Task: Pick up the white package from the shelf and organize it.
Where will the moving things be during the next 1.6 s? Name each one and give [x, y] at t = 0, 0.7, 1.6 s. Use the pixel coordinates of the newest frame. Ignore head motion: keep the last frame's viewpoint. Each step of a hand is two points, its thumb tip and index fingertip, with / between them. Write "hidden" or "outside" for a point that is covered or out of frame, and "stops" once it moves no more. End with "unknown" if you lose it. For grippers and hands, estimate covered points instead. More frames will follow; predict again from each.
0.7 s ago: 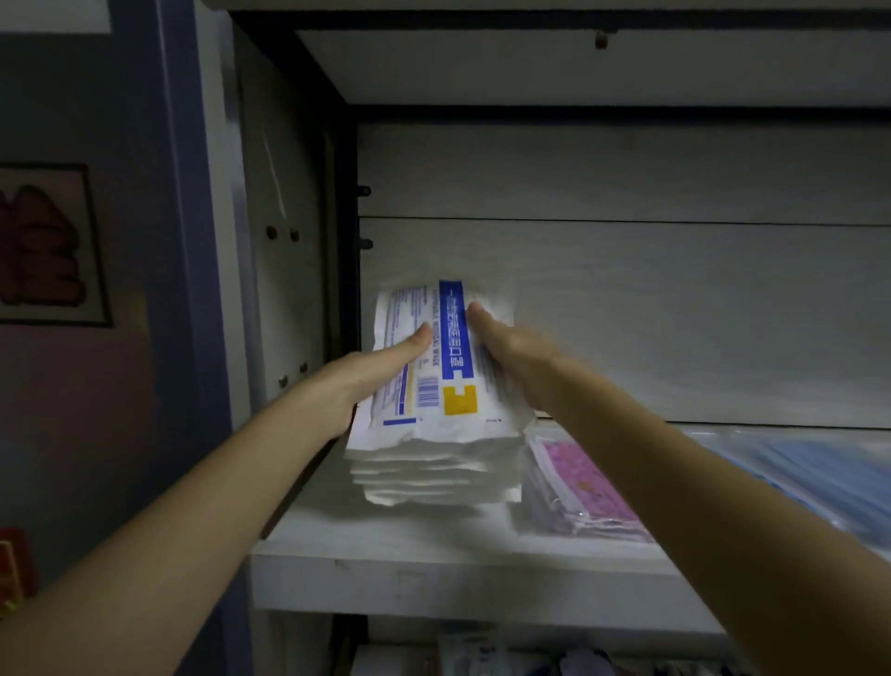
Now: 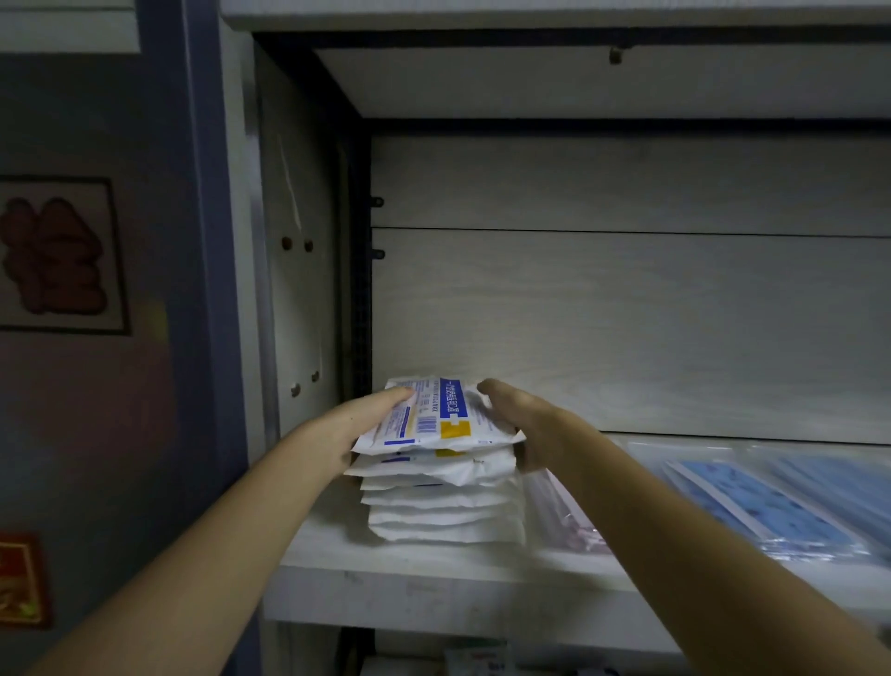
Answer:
left hand: [417, 395]/[422, 422] [397, 399]/[414, 427] [394, 377]/[401, 413]
right hand: [479, 388]/[469, 427] [491, 381]/[474, 430] [508, 368]/[519, 398]

